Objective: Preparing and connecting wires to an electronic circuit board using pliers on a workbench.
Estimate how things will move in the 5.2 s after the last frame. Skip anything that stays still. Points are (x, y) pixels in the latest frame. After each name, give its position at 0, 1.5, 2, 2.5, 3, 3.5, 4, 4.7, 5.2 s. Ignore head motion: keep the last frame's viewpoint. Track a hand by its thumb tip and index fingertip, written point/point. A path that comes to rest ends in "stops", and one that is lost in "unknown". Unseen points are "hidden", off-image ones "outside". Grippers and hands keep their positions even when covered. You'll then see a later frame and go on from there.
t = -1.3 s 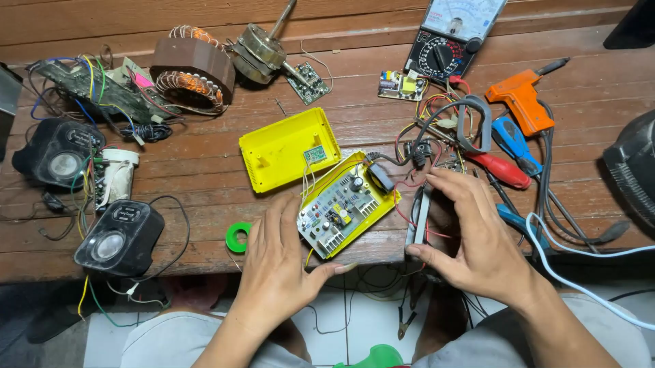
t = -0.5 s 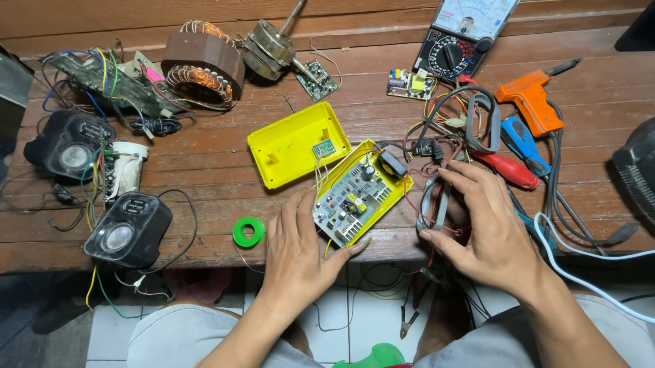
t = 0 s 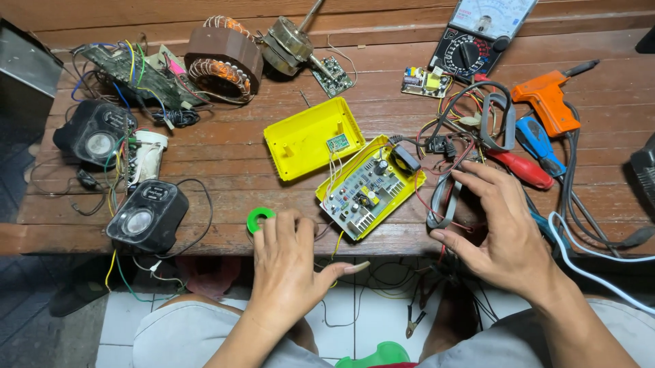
yellow and brown wire pair: (337, 247) (348, 261) (372, 277) (438, 287) (461, 254) (460, 207) (455, 170) (482, 145) (491, 159)
left hand: (355, 267)/(308, 238) (329, 242)/(333, 239) (317, 228)/(330, 239) (316, 228)/(330, 236) (326, 245)/(311, 214) (381, 208)/(381, 223) (271, 149)/(281, 162) (241, 135)/(256, 127) (239, 137)/(249, 131)
right hand: (436, 235)/(458, 174) (359, 309)/(372, 264) (368, 308)/(372, 303) (483, 318)/(477, 329) (456, 253)/(432, 259) (466, 229)/(476, 252) (597, 206)/(572, 211) (643, 157)/(638, 180) (654, 151)/(632, 168)

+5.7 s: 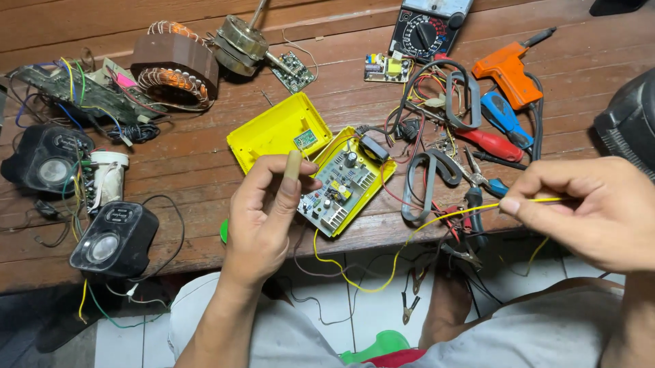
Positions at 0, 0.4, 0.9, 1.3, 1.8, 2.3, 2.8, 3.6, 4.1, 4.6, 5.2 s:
yellow and brown wire pair: (420, 230) (451, 291) (452, 284) (430, 249) (425, 236) (396, 222) (391, 203) (391, 207) (388, 185) (383, 189) (386, 199)
blue-handled long-nose pliers: (483, 188) (483, 188) (483, 188) (483, 188) (483, 188) (483, 188) (481, 187) (540, 158) (455, 277) (418, 264) (411, 257)
left hand: (297, 176)/(308, 172) (246, 157)/(273, 160) (326, 194)/(339, 186) (416, 248)/(417, 266) (415, 239)/(413, 249) (354, 218)/(365, 230) (340, 208)/(353, 219) (355, 211)/(364, 223) (348, 199)/(361, 209) (352, 204)/(361, 216) (367, 214)/(366, 231)
right hand: (506, 206)/(514, 214) (580, 250)/(580, 260) (536, 250)/(543, 260) (425, 258)/(433, 267) (441, 237)/(448, 247) (506, 189)/(517, 184) (467, 230)/(497, 184) (531, 168)/(562, 138) (475, 302)/(429, 253) (410, 276)/(388, 263) (406, 277)/(389, 246)

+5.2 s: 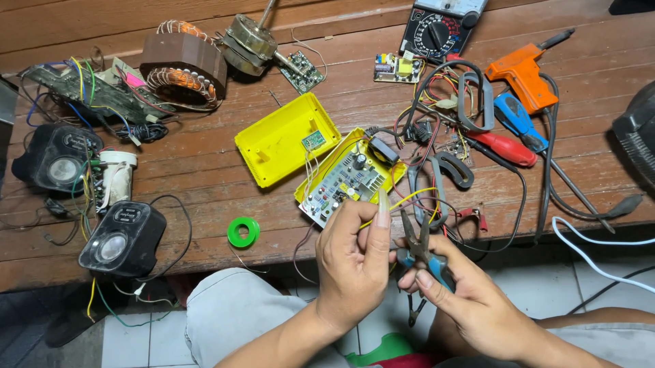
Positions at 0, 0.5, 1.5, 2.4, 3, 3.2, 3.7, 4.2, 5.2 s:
yellow and brown wire pair: (401, 200) (426, 215) (438, 216) (430, 148) (476, 207) (472, 236) (433, 244) (429, 224) (435, 237)
blue-handled long-nose pliers: (426, 260) (434, 246) (487, 235) (607, 159) (606, 166) (598, 174) (475, 247) (446, 244) (458, 250)
left hand: (381, 216)/(380, 232) (407, 235)/(409, 229) (429, 258)/(438, 239) (277, 192)/(266, 185) (264, 351)/(321, 283) (251, 244)/(294, 211) (403, 256)/(402, 221) (400, 246)/(406, 251) (411, 254)/(421, 253)
right hand: (419, 280)/(401, 248) (425, 260)/(412, 226) (478, 236)/(464, 219) (634, 148)/(609, 131) (636, 155)/(604, 140) (623, 174)/(580, 152) (461, 258)/(453, 246) (438, 259)/(434, 230) (432, 257)/(451, 259)

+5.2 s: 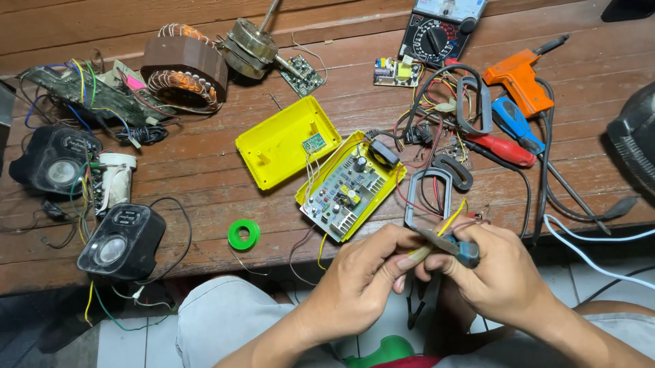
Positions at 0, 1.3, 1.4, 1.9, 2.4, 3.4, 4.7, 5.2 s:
yellow and brown wire pair: (435, 237) (400, 224) (398, 224) (419, 212) (414, 217) (320, 263) stops
blue-handled long-nose pliers: (458, 249) (525, 179) (520, 182) (502, 171) (489, 165) stops
red alligator clip: (475, 219) (475, 219) (475, 219) (475, 219) (475, 219) (500, 203) (504, 240) (468, 273)
left hand: (413, 254)/(423, 253) (393, 228)/(398, 219) (391, 225)/(396, 218) (404, 225)/(404, 229) (402, 225)/(403, 231) (410, 316)/(418, 315) (448, 262)/(433, 198) (434, 258)/(433, 260)
right hand: (433, 257)/(451, 259) (510, 202)/(513, 168) (505, 207)/(516, 177) (488, 194)/(511, 170) (480, 188)/(503, 158) (502, 211)/(489, 203) (496, 244)/(484, 240) (470, 191)/(474, 158)

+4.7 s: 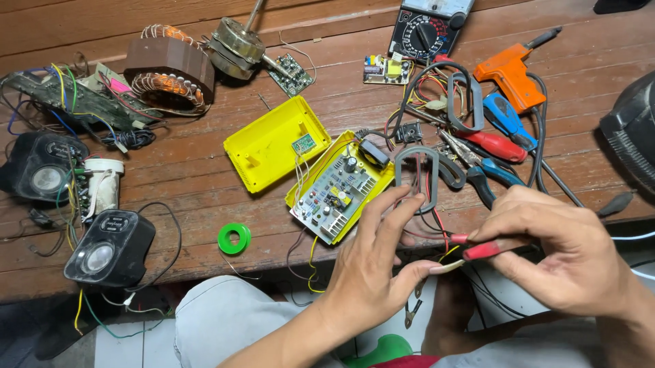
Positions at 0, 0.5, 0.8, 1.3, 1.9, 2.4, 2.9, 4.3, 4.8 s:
grey oval plastic frame: (417, 179) (417, 179) (413, 169) (435, 175) (450, 198) (449, 187) (444, 186) (460, 144) (429, 157)
red alligator clip: (489, 245) (455, 278) (449, 295) (448, 278) stops
left hand: (437, 265)/(421, 201) (423, 261)/(422, 263) (421, 282)/(423, 270) (427, 283)/(408, 234) (422, 254)/(430, 233) (407, 362)/(400, 367) (381, 347)/(375, 292) (408, 248)/(409, 223) (417, 260)/(424, 247)
right hand: (484, 247)/(473, 243) (460, 192)/(463, 158) (426, 182)/(440, 141) (438, 171)/(439, 153) (449, 200)/(448, 181) (469, 179)/(467, 167) (463, 179)/(463, 167) (497, 147)/(502, 136) (457, 278)/(459, 259)

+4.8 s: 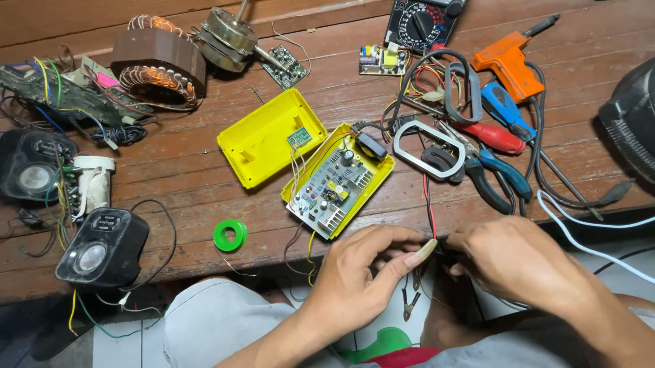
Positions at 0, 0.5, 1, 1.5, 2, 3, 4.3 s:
black alligator clip: (450, 256) (455, 247) (445, 214) (436, 212) (444, 217) (413, 227) (383, 223)
left hand: (418, 255)/(425, 240) (428, 264)/(427, 239) (425, 237)/(430, 239) (421, 238)/(429, 250) (389, 232)/(400, 243) (421, 244)/(404, 241) (386, 214)/(391, 214)
right hand: (457, 270)/(458, 252) (477, 248)/(481, 253) (459, 225)/(454, 215) (441, 227)/(432, 169) (460, 199)/(449, 215) (429, 231)/(428, 235) (432, 222)/(414, 236)

